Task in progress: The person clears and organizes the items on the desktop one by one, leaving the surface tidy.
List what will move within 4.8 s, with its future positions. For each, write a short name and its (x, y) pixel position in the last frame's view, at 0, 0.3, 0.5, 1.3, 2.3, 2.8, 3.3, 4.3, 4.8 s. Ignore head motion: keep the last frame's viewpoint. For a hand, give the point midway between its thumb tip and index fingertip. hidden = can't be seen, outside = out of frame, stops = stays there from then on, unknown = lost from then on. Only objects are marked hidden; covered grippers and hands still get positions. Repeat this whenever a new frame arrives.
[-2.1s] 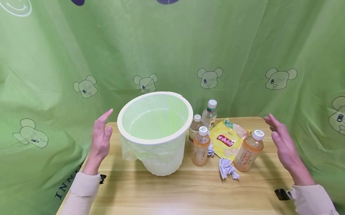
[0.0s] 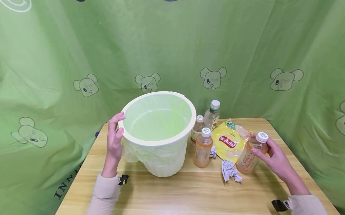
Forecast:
orange-labeled plastic bottle: (251, 155) (251, 155) (251, 154) (255, 140) (261, 110) (254, 102) (243, 98) (210, 97) (195, 102)
right hand: (261, 142) (261, 141) (261, 141) (268, 128) (283, 98) (279, 90) (272, 86) (239, 86) (219, 92)

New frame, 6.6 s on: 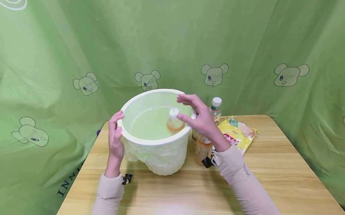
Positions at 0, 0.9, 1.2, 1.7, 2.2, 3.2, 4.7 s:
right hand: (186, 106) (190, 105) (197, 106) (212, 111) (218, 124) (214, 137) (214, 135)

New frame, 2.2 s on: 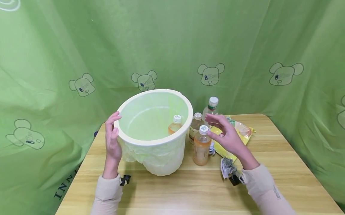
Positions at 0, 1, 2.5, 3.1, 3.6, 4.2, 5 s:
orange-labeled plastic bottle: (202, 147) (202, 147) (203, 144) (204, 140) (207, 130) (213, 109) (222, 84)
right hand: (215, 123) (211, 137) (211, 135) (213, 130) (216, 122) (224, 102) (237, 81)

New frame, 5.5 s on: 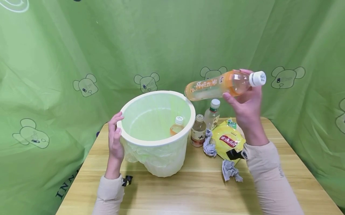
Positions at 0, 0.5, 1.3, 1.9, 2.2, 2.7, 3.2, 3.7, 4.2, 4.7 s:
orange-labeled plastic bottle: (220, 86) (209, 89) (185, 102) (174, 112) (174, 115) (173, 128) stops
right hand: (238, 83) (230, 85) (202, 96) (188, 103) (187, 105) (183, 109) (183, 109) (188, 106) (202, 100) (212, 102)

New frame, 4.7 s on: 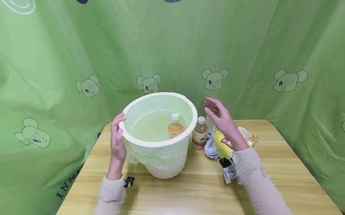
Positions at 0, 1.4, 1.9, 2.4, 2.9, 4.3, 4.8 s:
cream-labeled tea bottle: (200, 134) (200, 134) (200, 133) (200, 133) (201, 130) (213, 99) (215, 92)
right hand: (214, 104) (207, 127) (208, 128) (208, 128) (210, 124) (225, 95) (229, 89)

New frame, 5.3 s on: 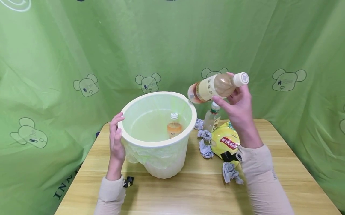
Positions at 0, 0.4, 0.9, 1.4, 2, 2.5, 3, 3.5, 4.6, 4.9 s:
cream-labeled tea bottle: (215, 88) (210, 87) (198, 89) (183, 100) (177, 108) (177, 112) (178, 129) stops
right hand: (227, 86) (224, 86) (213, 88) (196, 96) (188, 104) (186, 107) (186, 106) (186, 106) (220, 92) (226, 95)

